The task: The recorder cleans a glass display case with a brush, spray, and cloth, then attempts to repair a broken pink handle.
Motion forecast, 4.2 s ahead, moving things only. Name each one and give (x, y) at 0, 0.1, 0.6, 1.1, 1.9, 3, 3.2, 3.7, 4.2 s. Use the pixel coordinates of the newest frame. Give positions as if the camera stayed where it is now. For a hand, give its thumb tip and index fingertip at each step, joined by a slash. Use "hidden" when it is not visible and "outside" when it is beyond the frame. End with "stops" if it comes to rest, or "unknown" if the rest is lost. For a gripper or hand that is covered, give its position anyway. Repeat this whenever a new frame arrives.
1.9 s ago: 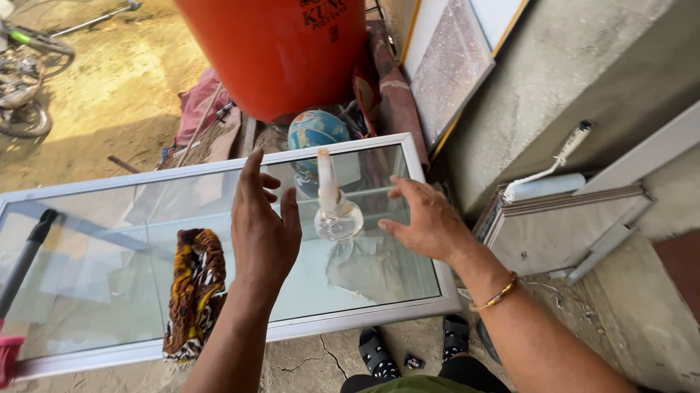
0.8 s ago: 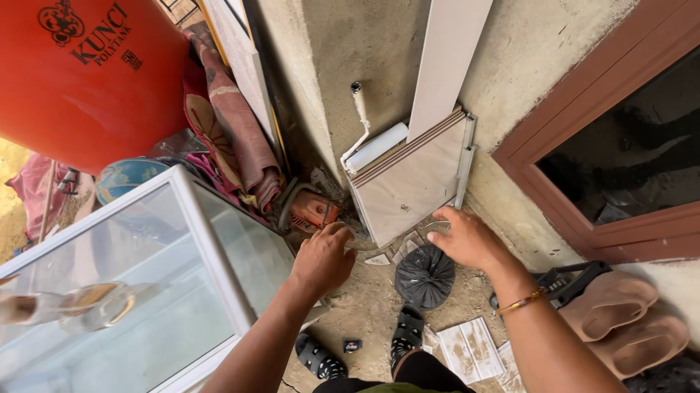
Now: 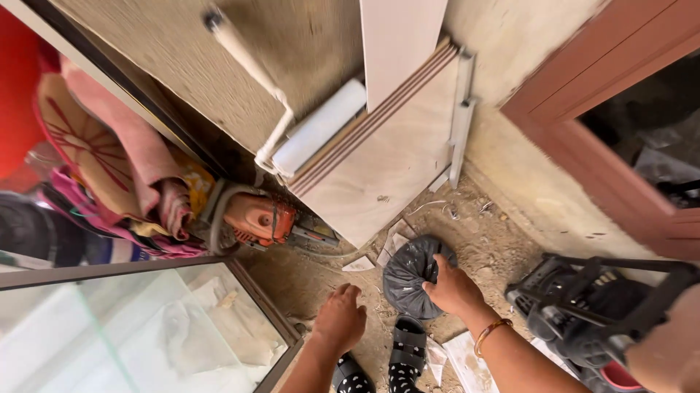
tied black plastic bag: (417, 275) (417, 275) (406, 270) (391, 283) (273, 268) (266, 266) stops
left hand: (362, 309)/(357, 294) (364, 308)/(360, 293) (347, 312)/(345, 306) (342, 330)/(339, 324) (339, 364)/(332, 354) (309, 294)/(295, 304) (299, 292)/(293, 289) (268, 376)/(262, 355) outside
right hand: (425, 284)/(441, 255) (414, 284)/(425, 265) (402, 286)/(408, 272) (393, 303)/(398, 296) (261, 298)/(264, 288) (429, 225)/(439, 202) (445, 226)/(468, 171) (405, 290)/(419, 273) outside

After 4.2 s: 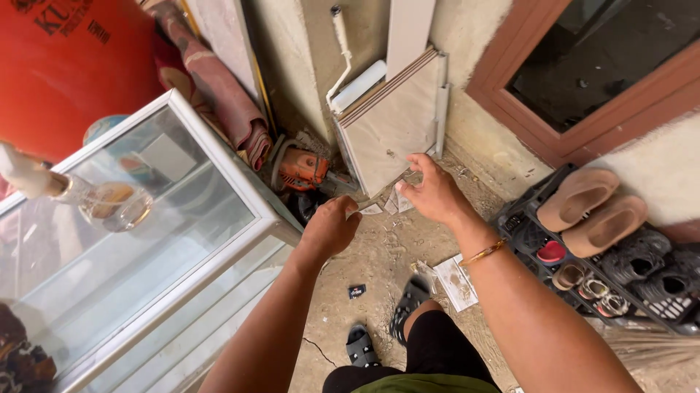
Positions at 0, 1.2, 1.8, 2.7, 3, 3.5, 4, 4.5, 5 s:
stick broom with pink-red handle: (656, 351) outside outside outside (687, 133) outside (592, 115) (539, 102) (610, 82)
left hand: (358, 214)/(353, 208) outside (687, 242)/(674, 228) (651, 241)/(639, 216) (580, 181)/(565, 176) (593, 104)/(571, 101) (549, 154)/(526, 150) (506, 139)/(488, 149) (558, 126)/(539, 136)
right hand: (400, 187)/(410, 157) outside outside outside outside outside (603, 80)/(609, 101) (550, 82)/(551, 101) (622, 55)/(623, 75)

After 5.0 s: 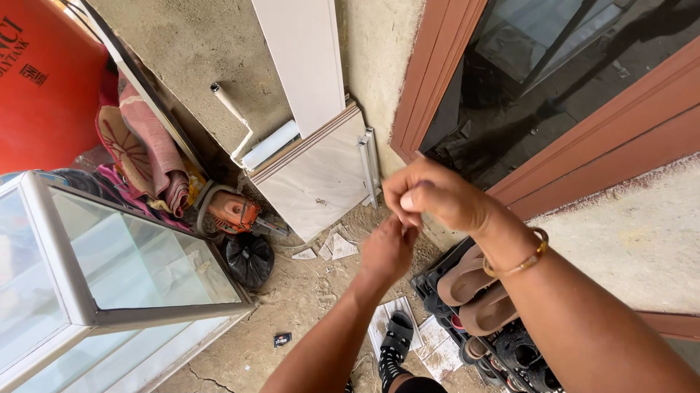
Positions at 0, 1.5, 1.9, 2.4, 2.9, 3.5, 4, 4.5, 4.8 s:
stick broom with pink-red handle: (406, 226) (454, 231) (434, 249) (423, 224) (459, 229) (444, 259) (386, 326) (401, 338) outside
left hand: (417, 227)/(406, 230) (458, 242)/(442, 236) (448, 252)/(435, 240) (445, 228)/(436, 218) (468, 236)/(453, 229) (452, 273)/(434, 264) (402, 333)/(390, 314) (420, 340)/(413, 323) outside/(445, 377)
right hand: (408, 205)/(418, 221) (486, 198)/(471, 215) (446, 232)/(442, 245) (449, 218)/(442, 229) (483, 208)/(469, 226) (468, 221)/(447, 245) (394, 306)/(383, 324) (408, 328)/(397, 344) (472, 374)/outside

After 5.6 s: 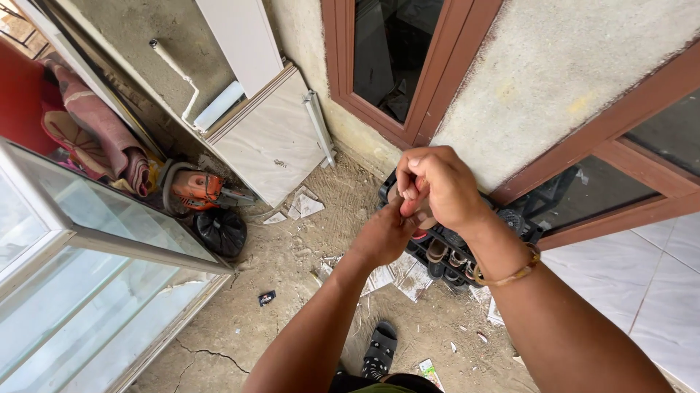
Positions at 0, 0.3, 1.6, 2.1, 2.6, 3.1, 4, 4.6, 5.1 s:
stick broom with pink-red handle: (409, 206) (375, 246) (288, 234) (296, 233) (353, 226) (377, 224) (374, 201) (365, 177) (354, 173)
left hand: (422, 216)/(410, 210) (390, 249)/(385, 247) (316, 238)/(305, 234) (321, 243)/(307, 238) (371, 233)/(364, 224) (396, 232)/(390, 225) (389, 214)/(374, 213) (378, 190)/(365, 185) (369, 186)/(354, 192)
right hand: (415, 168)/(405, 193) (376, 222)/(371, 243) (271, 198)/(269, 222) (287, 190)/(278, 215) (344, 199)/(338, 218) (384, 188)/(370, 213) (369, 154)/(367, 171) (362, 127)/(355, 154) (350, 119)/(341, 144)

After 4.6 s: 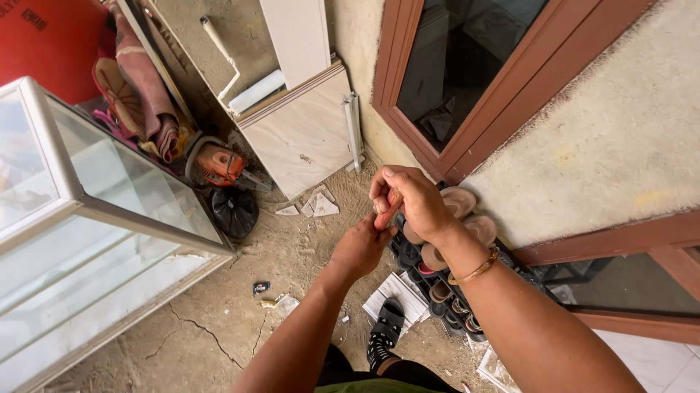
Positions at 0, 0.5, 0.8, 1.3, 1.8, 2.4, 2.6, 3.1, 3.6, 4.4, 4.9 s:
stick broom with pink-red handle: (384, 218) (374, 210) (370, 211) (366, 210) (362, 209) (359, 209) (358, 208) (358, 206) (366, 197) (338, 243) (311, 213)
left hand: (396, 230)/(383, 220) (387, 223)/(370, 223) (384, 225)/(368, 223) (382, 223)/(365, 221) (379, 223)/(361, 223) (376, 222)/(359, 222) (376, 221)/(359, 221) (376, 219)/(359, 220) (384, 212)/(359, 220) (352, 252)/(337, 254) (327, 211)/(319, 203)
right hand: (390, 172)/(377, 197) (379, 159)/(365, 182) (378, 158)/(362, 182) (371, 155)/(358, 179) (365, 153)/(352, 179) (362, 152)/(347, 178) (362, 150)/(348, 176) (364, 147)/(349, 173) (381, 124)/(361, 151) (338, 200)/(333, 224) (293, 172)/(295, 202)

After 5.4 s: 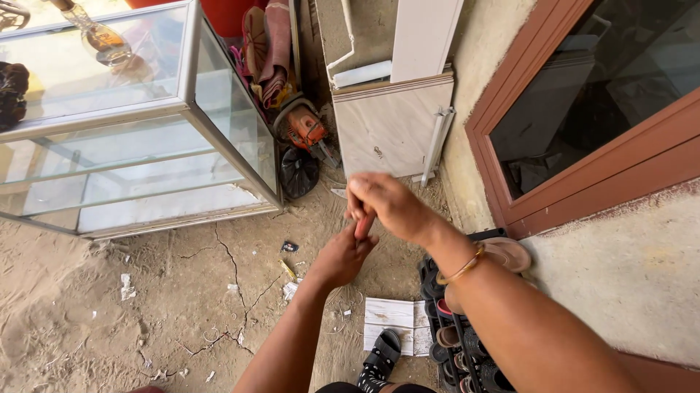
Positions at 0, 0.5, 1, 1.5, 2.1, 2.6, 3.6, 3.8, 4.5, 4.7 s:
stick broom with pink-red handle: (362, 228) (330, 221) (316, 246) (257, 244) (260, 228) (322, 262) (397, 268) (422, 259) (415, 269) (422, 264)
left hand: (375, 238)/(367, 228) (356, 229)/(360, 219) (336, 257)/(326, 262) (279, 247)/(281, 239) (292, 237)/(280, 239) (340, 271)/(332, 263) (404, 275)/(400, 262) (428, 276)/(410, 264) (416, 288)/(400, 278) (424, 285)/(403, 275)
right hand: (351, 184)/(358, 211) (312, 221)/(333, 229) (276, 206)/(297, 221) (220, 251)/(241, 253) (206, 186)/(227, 202) (299, 233)/(310, 247) (389, 243)/(399, 259) (430, 214)/(436, 235) (428, 219)/(431, 240) (447, 201)/(449, 226)

